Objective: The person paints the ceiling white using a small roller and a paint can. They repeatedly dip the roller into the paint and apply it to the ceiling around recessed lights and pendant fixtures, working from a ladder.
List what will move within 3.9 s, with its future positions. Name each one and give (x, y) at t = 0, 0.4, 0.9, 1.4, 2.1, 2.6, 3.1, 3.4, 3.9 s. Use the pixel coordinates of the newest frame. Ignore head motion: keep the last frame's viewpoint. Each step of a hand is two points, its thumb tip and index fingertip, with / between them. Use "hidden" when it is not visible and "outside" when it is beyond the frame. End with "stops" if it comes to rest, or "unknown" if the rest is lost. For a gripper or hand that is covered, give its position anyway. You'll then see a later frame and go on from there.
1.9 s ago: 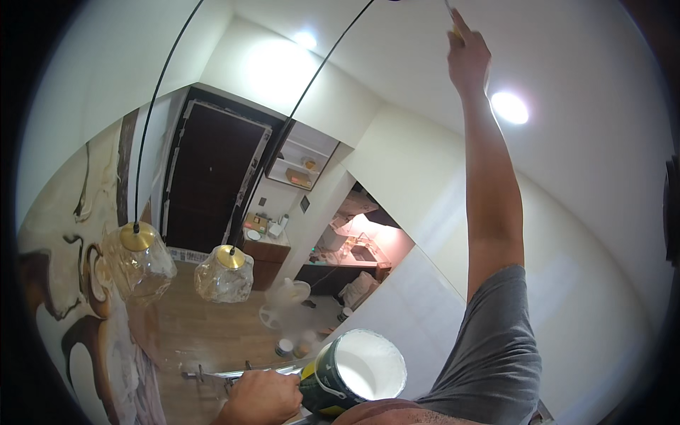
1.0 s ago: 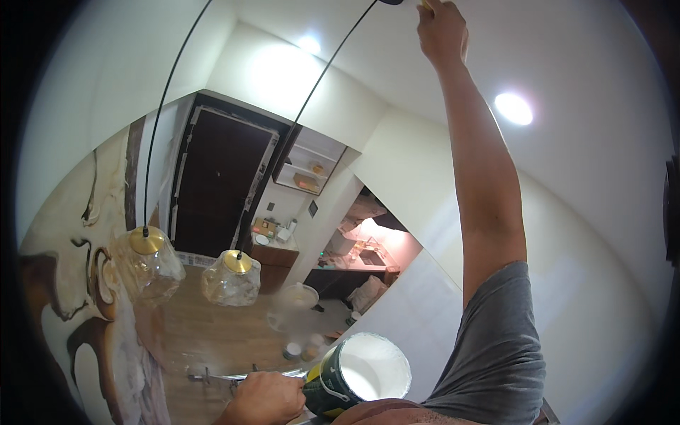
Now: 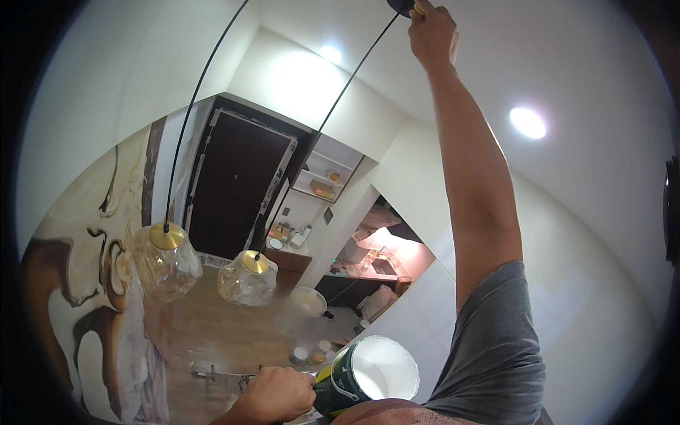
small paint roller with red and yellow handle: (418, 8) (469, 42) (503, 108) (459, 32) (498, 63) (498, 47) (491, 20) (536, 72) (523, 43)
left hand: (313, 394)/(305, 391) (308, 393)/(301, 393) (308, 395)/(299, 392) (310, 393)/(306, 391) (303, 392)/(299, 390) (305, 390)/(302, 388) stops
right hand: (420, 11)/outside (471, 63)/(472, 43) (497, 126)/(505, 110) (460, 52)/(464, 32) (497, 84)/(502, 66) (495, 73)/(501, 51) (492, 26)/(491, 3) (534, 96)/(540, 75) (521, 71)/(527, 48)

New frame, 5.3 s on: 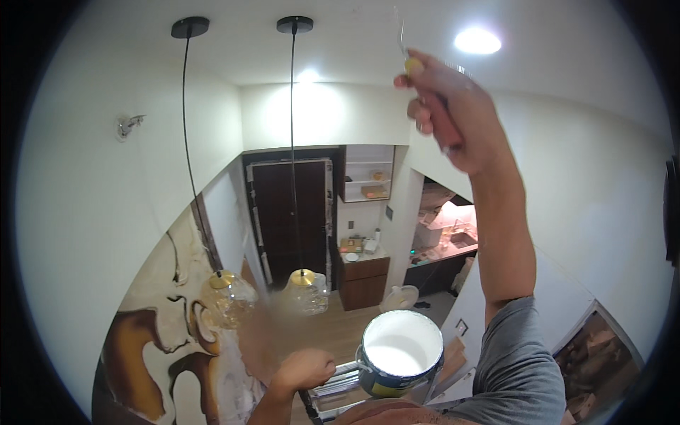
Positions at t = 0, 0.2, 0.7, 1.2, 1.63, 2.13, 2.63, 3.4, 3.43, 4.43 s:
small paint roller with red and yellow handle: (410, 62) (438, 51) (364, 40) (377, 25) (358, 24) (318, 44) (306, 38) (301, 27) (296, 30) (249, 33)
left hand: (331, 365)/(328, 369) (331, 365)/(328, 369) (332, 363)/(328, 369) (331, 365)/(329, 370) (334, 363)/(332, 367) (335, 362)/(335, 366) (336, 360)/(337, 364) (342, 364)/(344, 364) stops
right hand: (419, 71)/(407, 58) (421, 6)/(405, 17) (350, 24)/(351, 31) outside outside/(334, 9) (306, 22)/(306, 32) (295, 17)/(294, 27) (280, 5)/(286, 19) (278, 9)/(284, 23) (229, 10)/(233, 24)

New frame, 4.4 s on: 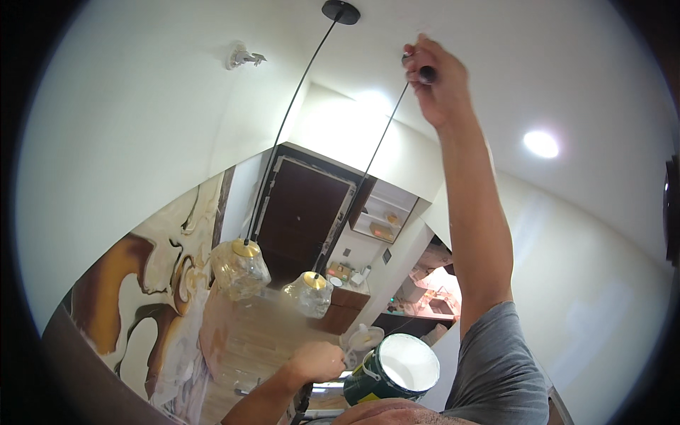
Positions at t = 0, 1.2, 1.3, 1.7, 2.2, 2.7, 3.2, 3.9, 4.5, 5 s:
small paint roller with red and yellow handle: (424, 66) (460, 177) (466, 210) (459, 240) (428, 273) (430, 282) (431, 285) (444, 287) (437, 352) (427, 349)
left hand: (338, 365)/(336, 366) (336, 356)/(332, 358) (335, 352)/(331, 354) (316, 357)/(314, 353) (304, 356)/(302, 351) (301, 357)/(296, 350) (304, 355)/(299, 351) (307, 355)/(308, 351) stops
right hand: (422, 38)/(415, 49) (468, 214)/(460, 176) (467, 255)/(468, 217) (456, 281)/(460, 258) (432, 303)/(425, 289) (427, 311)/(424, 295) (424, 312)/(425, 295) (466, 322)/(464, 299) (482, 352)/(467, 346) (462, 345)/(441, 345)

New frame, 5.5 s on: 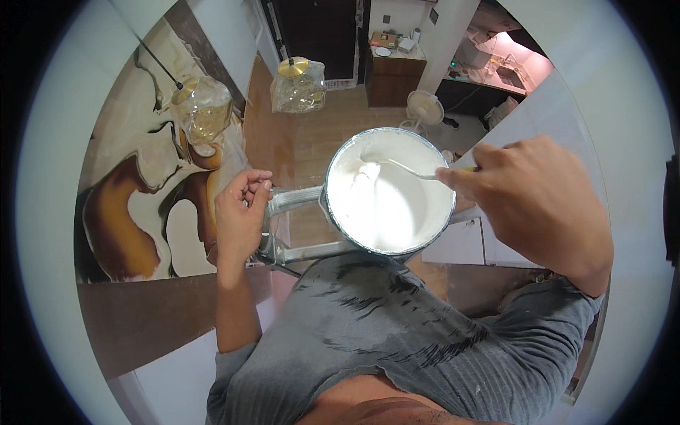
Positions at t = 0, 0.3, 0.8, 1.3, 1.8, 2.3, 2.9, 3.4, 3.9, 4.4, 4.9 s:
small paint roller with red and yellow handle: (423, 176) (433, 173) (522, 21) hidden hidden hidden hidden hidden hidden hidden hidden
left hand: (268, 184)/(268, 176) (268, 182)/(269, 175) (284, 185)/(283, 179) (285, 185)/(285, 176) (297, 188)/(298, 177) (301, 190)/(301, 178) (310, 188)/(311, 174) (306, 186)/(306, 173) (308, 184)/(308, 173) (300, 185)/(302, 173) (303, 186)/(301, 174)
right hand: (495, 181)/(457, 170) (500, 185)/(462, 168) (607, 94)/(578, 49) unknown

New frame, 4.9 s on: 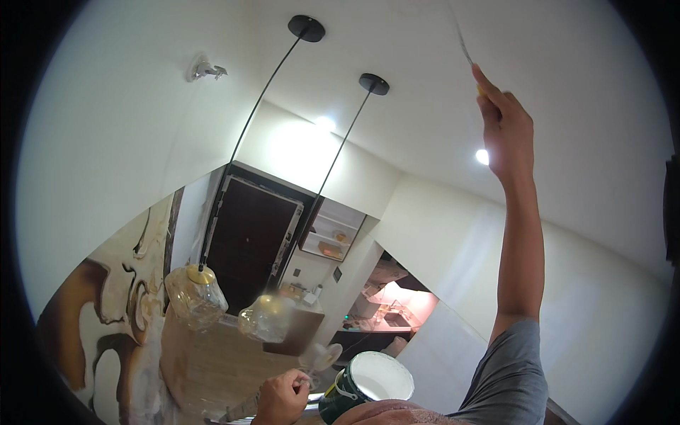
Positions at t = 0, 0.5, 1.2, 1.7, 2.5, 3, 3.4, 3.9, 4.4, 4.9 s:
small paint roller with red and yellow handle: (471, 62) (454, 65) (433, 70) (404, 53) (359, 32) (381, 46) (397, 58) (415, 73) (323, 35) (403, 64)
right hand: (484, 97)/(474, 68) (359, 15)/outside (441, 100)/(433, 76) (341, 30)/(332, 13) (375, 55)/(363, 37) (350, 41)/(342, 24) (351, 38)/(343, 19) (422, 97)/(415, 76) (333, 37)/(327, 18) (413, 92)/(406, 71)

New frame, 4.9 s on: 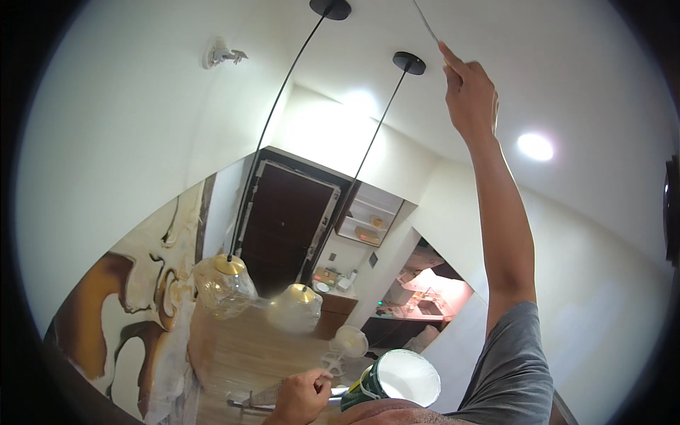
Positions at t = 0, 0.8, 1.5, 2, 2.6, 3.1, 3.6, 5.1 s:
small paint roller with red and yellow handle: (437, 40) (352, 177) hidden outside hidden hidden outside outside
left hand: (331, 385)/(330, 377) (336, 227)/(331, 184) unknown
right hand: (450, 70)/(441, 47) (363, 261)/(347, 202) (420, 326)/(418, 313) (406, 347)/(405, 337) (389, 357)/(383, 349) (385, 356)/(377, 350) stops

